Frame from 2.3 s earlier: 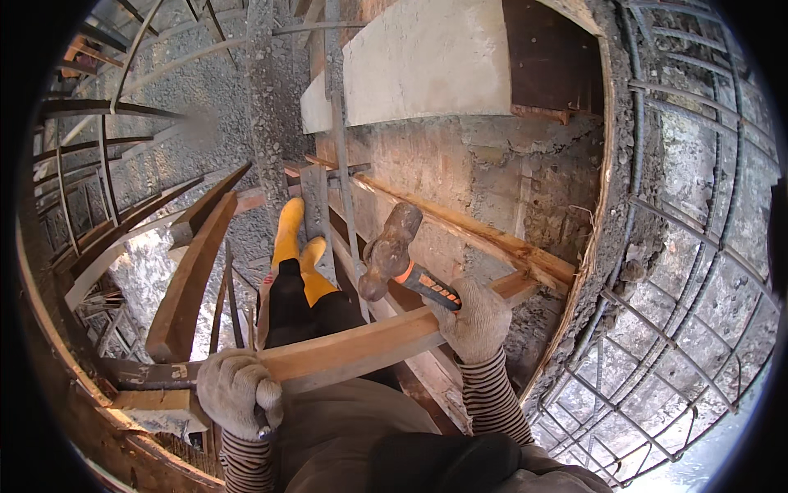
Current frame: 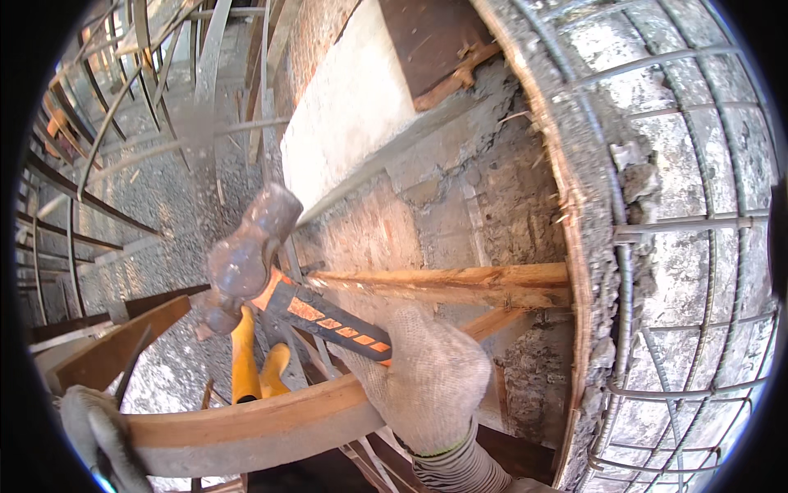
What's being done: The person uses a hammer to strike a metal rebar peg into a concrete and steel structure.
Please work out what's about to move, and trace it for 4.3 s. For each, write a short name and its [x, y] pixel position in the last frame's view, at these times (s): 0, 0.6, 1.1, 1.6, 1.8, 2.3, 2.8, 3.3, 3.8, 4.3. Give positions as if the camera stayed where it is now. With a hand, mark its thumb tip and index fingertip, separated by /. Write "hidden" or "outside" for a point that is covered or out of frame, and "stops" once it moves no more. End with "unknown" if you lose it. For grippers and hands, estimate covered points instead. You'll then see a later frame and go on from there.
ball-peen hammer with orange and black handle: [281, 296] [266, 273] [541, 355] [592, 468] outside hidden hidden hidden hidden hidden
metal rebar peg: [117, 401] [70, 395] hidden hidden hidden hidden hidden hidden hidden hidden
left hand: [99, 408]/[114, 431] [67, 360]/[102, 389] unknown
right hand: [355, 353]/[384, 324] [331, 336]/[362, 323] [502, 431]/[492, 406] outside/[510, 492] outside unknown

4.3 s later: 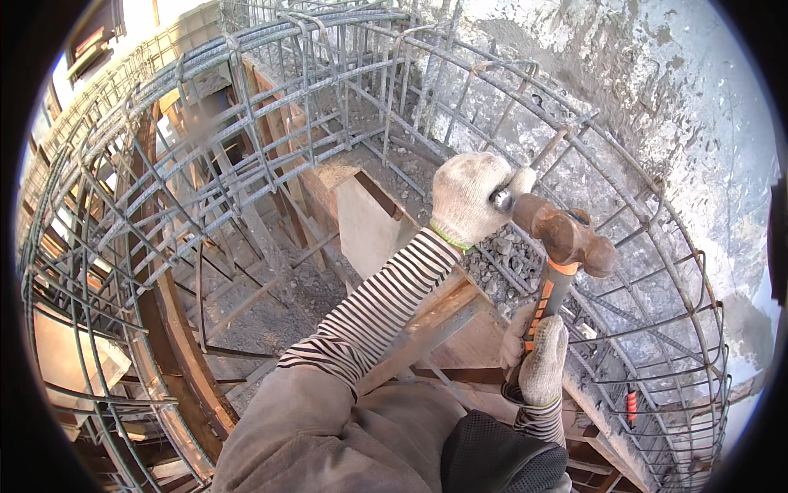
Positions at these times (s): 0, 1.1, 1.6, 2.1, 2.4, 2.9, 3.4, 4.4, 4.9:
ball-peen hammer with orange and black handle: [558, 276] [550, 350] [512, 352] [504, 368] [534, 360] [616, 425] [602, 407] [498, 297] [510, 340]
metal rebar peg: [496, 196] [459, 246] [427, 233] [458, 269] [475, 263] [478, 252] [491, 233] [464, 244] [495, 277]
left hand: [526, 181]/[499, 189] [494, 227]/[478, 224] [456, 280]/[454, 263] [476, 263]/[459, 260] [490, 252]/[472, 255] [496, 246]/[483, 243] [513, 228]/[494, 229] [473, 243]/[462, 234] [512, 276]/[500, 260]
right hand: [542, 320]/[521, 319] [542, 372]/[519, 365] [510, 373]/[499, 371] [485, 385]/[485, 368] [513, 379]/[497, 371] [582, 407]/[577, 394] [574, 388]/[555, 362] [487, 327]/[473, 329] [516, 363]/[489, 370]

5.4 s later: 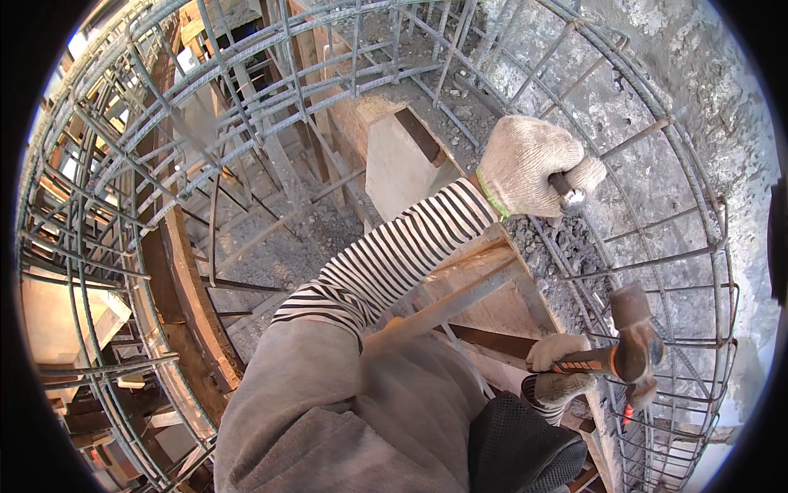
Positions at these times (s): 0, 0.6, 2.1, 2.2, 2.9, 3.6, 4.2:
ball-peen hammer with orange and black handle: [608, 361] [654, 402] [566, 325] [571, 322] outside [612, 288] hidden
metal rebar peg: [552, 179] [520, 186] [505, 152] [499, 143] [519, 94] [504, 77] [516, 75]
left hand: [580, 183]/[563, 168] [559, 169]/[543, 173] [537, 276]/[544, 249] [535, 263]/[543, 238] [611, 180]/[583, 162] [624, 139]/[585, 133] [610, 130]/[595, 123]
right hand: [589, 383]/[554, 350] [605, 400]/[580, 354] [560, 358]/[536, 352] [562, 358]/[538, 349] [599, 454]/[603, 415] [602, 344]/[578, 320] [659, 472]/[642, 417]

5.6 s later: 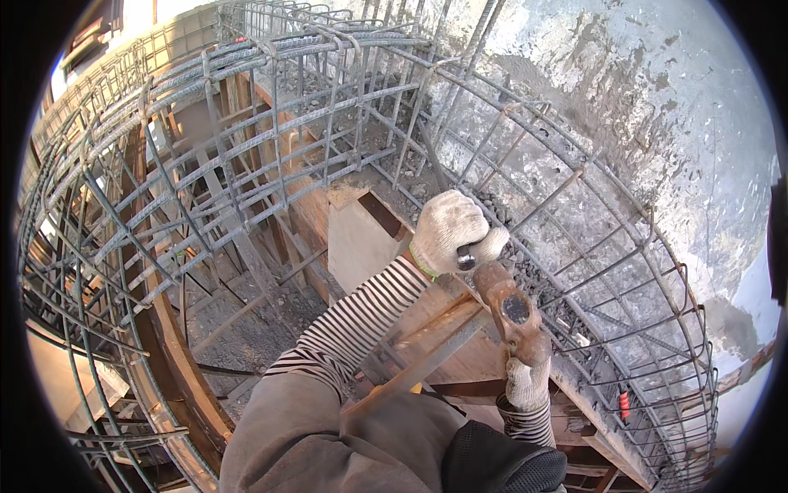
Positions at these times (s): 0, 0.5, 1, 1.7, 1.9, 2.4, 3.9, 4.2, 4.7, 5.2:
ball-peen hammer with orange and black handle: [517, 327] [547, 350] [676, 421] [559, 288] [606, 356] [551, 355] [707, 318] [716, 281] [691, 302] [720, 333]
metal rebar peg: [446, 195] [476, 180] [476, 147] [467, 160] [476, 156] [471, 237] [412, 141] [425, 131] [414, 129] [412, 131]
left hand: [497, 228]/[481, 230] [539, 253]/[533, 230] [563, 186]/[540, 178] [533, 205]/[516, 198] [559, 193]/[532, 196] [523, 315]/[510, 295] [495, 125]/[474, 139] [504, 109]/[488, 124] [501, 99]/[482, 122] [496, 100]/[476, 121]
right hand: [504, 360]/[513, 334] [537, 374]/[520, 367] [659, 405]/[641, 396] [560, 329]/[536, 324] [585, 373]/[549, 363] [546, 375]/[528, 361] [680, 339]/[646, 313] [678, 290]/[647, 286] [647, 291]/[608, 271] [683, 288]/[630, 257]

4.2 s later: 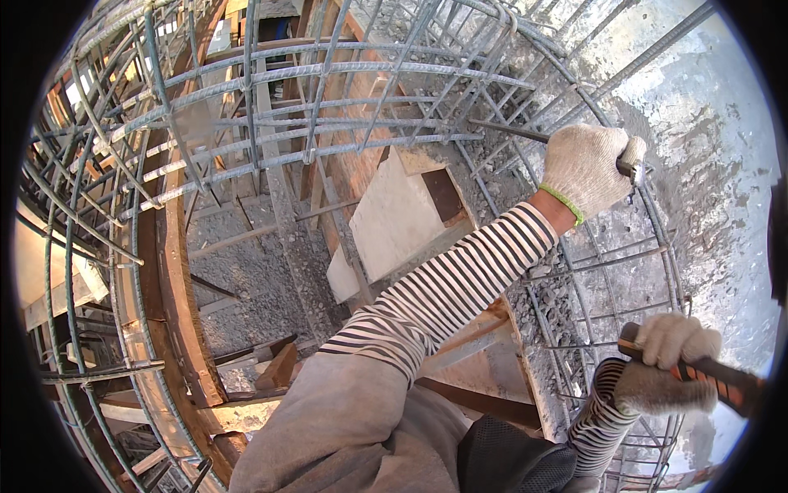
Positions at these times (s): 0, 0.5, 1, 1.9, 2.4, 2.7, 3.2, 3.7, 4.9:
ball-peen hammer with orange and black handle: [729, 385] [718, 394] hidden hidden [668, 260] [623, 285] [731, 346] [753, 349] [625, 345]
metal rebar peg: [548, 139] [538, 133] [536, 133] [520, 123] [518, 131] [467, 205] [516, 111] [526, 122] [481, 192]
left hand: [629, 157]/[608, 163] [630, 148]/[604, 158] [627, 146]/[599, 155] [622, 143]/[595, 142] [601, 152]/[570, 161] [497, 266]/[485, 270] [617, 105]/[591, 122] [621, 130]/[593, 142] [522, 242]/[503, 236]
right hand: [702, 381]/[680, 367] [694, 374]/[670, 345] [720, 381]/[696, 342] unknown

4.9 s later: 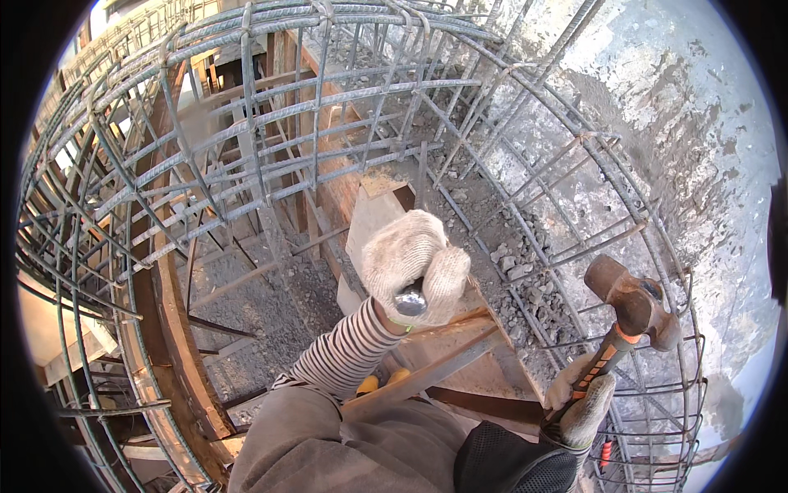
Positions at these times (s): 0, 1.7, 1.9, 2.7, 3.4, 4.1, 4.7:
ball-peen hammer with orange and black handle: [617, 343] [673, 424] [641, 433] [664, 477] [569, 329] [609, 329] [725, 345]
metal rebar peg: [417, 216] [537, 307] [536, 245] [514, 210] [487, 191] [485, 216] [481, 234]
left hand: [466, 260]/[449, 256] [574, 358]/[619, 363] [603, 334]/[608, 310] [605, 251]/[573, 262] [571, 220]/[545, 229] [534, 228]/[509, 239] [521, 245]/[500, 247]
right hand: [611, 378]/[578, 366] [620, 455]/[596, 433] [612, 446]/[586, 427] [646, 488]/[641, 454] [553, 371]/[540, 361] [598, 368]/[566, 353] [659, 386]/[616, 375]

